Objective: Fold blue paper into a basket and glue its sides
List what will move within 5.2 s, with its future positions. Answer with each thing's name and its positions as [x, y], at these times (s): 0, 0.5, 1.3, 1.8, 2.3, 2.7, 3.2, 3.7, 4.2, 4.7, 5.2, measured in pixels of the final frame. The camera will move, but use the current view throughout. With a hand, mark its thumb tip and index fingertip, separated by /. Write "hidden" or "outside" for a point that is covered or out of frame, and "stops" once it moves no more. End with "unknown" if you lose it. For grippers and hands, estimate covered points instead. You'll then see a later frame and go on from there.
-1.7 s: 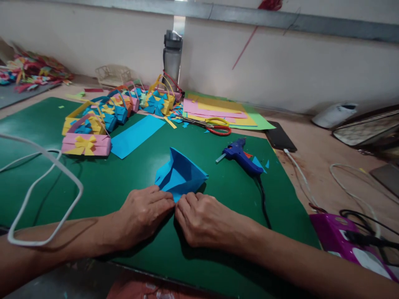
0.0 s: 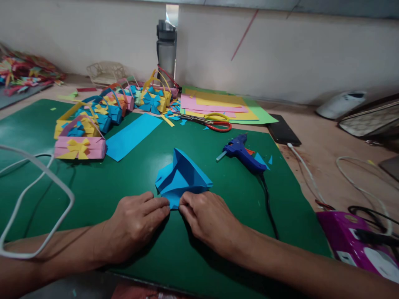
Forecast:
left hand: [163, 214]/[171, 212] [162, 214]/[169, 212] [167, 219]/[171, 217] [169, 222]/[175, 212] [170, 225]/[175, 211] [169, 225]/[176, 209] [170, 226]/[177, 209] [169, 221]/[172, 215] [169, 221]/[171, 216] [170, 226]/[173, 214] [148, 180]/[159, 174]
right hand: [182, 205]/[186, 213] [182, 202]/[186, 213] [183, 202]/[185, 209] [182, 203]/[185, 209] [184, 202]/[186, 209] [198, 221]/[179, 203] [202, 227]/[181, 205] [206, 233]/[185, 213] [200, 227]/[177, 206] [210, 230]/[186, 208] [203, 208]/[188, 201]

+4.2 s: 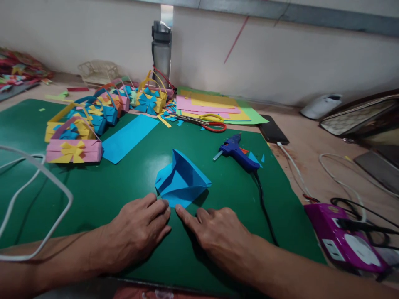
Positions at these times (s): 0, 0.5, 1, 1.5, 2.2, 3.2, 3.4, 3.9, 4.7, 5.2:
blue folded paper basket: [181, 180] [181, 180] [178, 178] [176, 180] [178, 177] [178, 177] [176, 178] [185, 168] [209, 164] [212, 177]
left hand: [170, 222]/[172, 216] [171, 227]/[174, 214] [149, 181]/[159, 175] [159, 190]/[160, 193] [154, 183]/[160, 184] [158, 183]/[158, 189] [158, 183]/[158, 188] [151, 167]/[158, 159] [204, 174]/[198, 169] [202, 184]/[203, 193]
right hand: [200, 225]/[177, 206] [210, 227]/[186, 207] [202, 207]/[188, 200] [198, 191]/[194, 190] [200, 185]/[198, 190] [196, 186]/[193, 189] [193, 189]/[191, 192] [201, 183]/[205, 190] [226, 159]/[220, 174] [223, 198]/[218, 190]

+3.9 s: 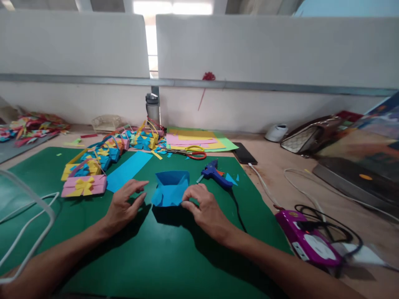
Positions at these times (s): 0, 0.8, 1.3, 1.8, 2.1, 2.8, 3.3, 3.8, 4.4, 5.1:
blue folded paper basket: [170, 189] [179, 182] [182, 191] [187, 199] [189, 196] [182, 203] [180, 217] [179, 208] [184, 223] [184, 225]
left hand: [144, 191]/[150, 184] [177, 189]/[175, 187] [178, 197]/[180, 205] [179, 202]/[174, 210] [178, 202]/[172, 207] [184, 200]/[168, 209] [182, 189]/[171, 190] [180, 186]/[170, 191] [185, 194]/[180, 189] [183, 194]/[171, 197]
right hand: [183, 201]/[185, 205] [186, 177]/[185, 187] [186, 201]/[183, 197] [187, 187]/[182, 169] [195, 181]/[188, 164] [191, 179]/[187, 159] [192, 194]/[187, 190] [189, 192]/[184, 182] [185, 197]/[182, 189] [182, 199]/[180, 193]

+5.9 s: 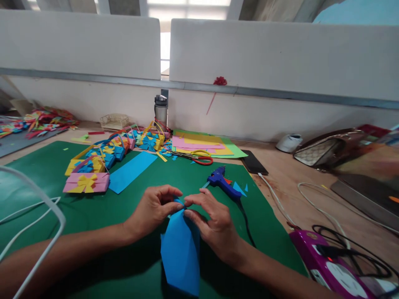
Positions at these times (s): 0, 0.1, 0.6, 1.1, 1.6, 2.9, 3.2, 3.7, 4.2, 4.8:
blue folded paper basket: [181, 248] [180, 248] [178, 254] [178, 254] [174, 257] [176, 254] [180, 260] [179, 261] [181, 261] [184, 260]
left hand: [184, 205]/[182, 198] [183, 205]/[181, 199] [181, 208]/[182, 203] [180, 206]/[181, 204] [178, 205]/[182, 205] [188, 210]/[189, 217] [192, 209]/[192, 217] [194, 210]/[190, 224] [193, 211]/[191, 222] [192, 216]/[200, 216]
right hand: [185, 208]/[184, 203] [186, 208]/[184, 204] [187, 208]/[182, 210] [186, 215]/[184, 216] [189, 213]/[190, 224] [191, 220]/[190, 218] [195, 220]/[192, 222] [195, 219]/[197, 228] [198, 217]/[204, 230] [202, 213]/[202, 224]

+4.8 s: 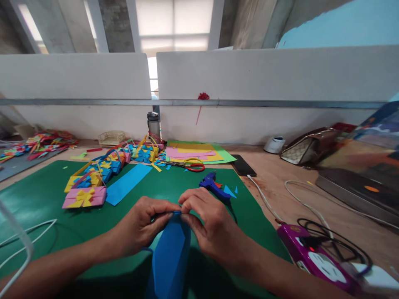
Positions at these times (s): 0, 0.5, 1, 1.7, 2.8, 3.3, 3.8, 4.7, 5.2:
blue folded paper basket: [170, 253] [169, 252] [169, 224] [174, 222] [177, 212] [176, 218] [174, 211] [167, 189] [161, 192]
dark blue hot glue gun: [214, 186] [214, 186] [214, 186] [214, 186] [214, 186] [214, 186] [214, 186] [214, 188] [218, 177]
left hand: [177, 214]/[186, 216] [170, 209]/[186, 213] [171, 211]/[181, 210] [172, 205]/[178, 208] [180, 200]/[178, 205] [180, 201]/[178, 208] [179, 196]/[176, 197] [164, 198]/[164, 204] [158, 196]/[159, 202]
right hand: [185, 211]/[184, 219] [187, 210]/[184, 220] [182, 207]/[180, 208] [182, 205]/[181, 213] [186, 200]/[183, 209] [186, 202]/[183, 209] [193, 199]/[184, 204] [211, 180]/[210, 177] [218, 181]/[214, 174]

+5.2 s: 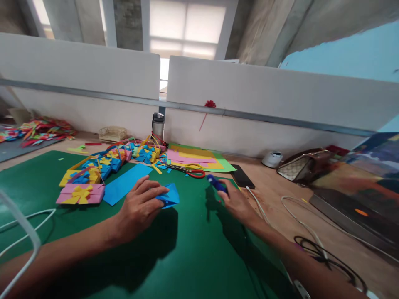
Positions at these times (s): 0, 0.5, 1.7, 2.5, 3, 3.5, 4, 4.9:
blue folded paper basket: [165, 197] [159, 199] [156, 202] [157, 201] [158, 202] [164, 212] [165, 233] [163, 252]
dark blue hot glue gun: [218, 185] [226, 217] [208, 225] [208, 221] [228, 192] [202, 199] [210, 204] [210, 204]
left hand: [162, 201]/[162, 207] [160, 214]/[161, 217] [162, 217]/[160, 218] [161, 213]/[161, 216] [158, 210]/[159, 214] [163, 210]/[161, 215] [166, 220]/[164, 225] [169, 224]/[171, 229]
right hand: [220, 191]/[217, 183] [226, 240]/[222, 236] [206, 250]/[210, 250] [205, 246]/[209, 248] [222, 205]/[219, 185] [208, 206]/[202, 195] [176, 219]/[174, 224] [176, 224]/[174, 230]

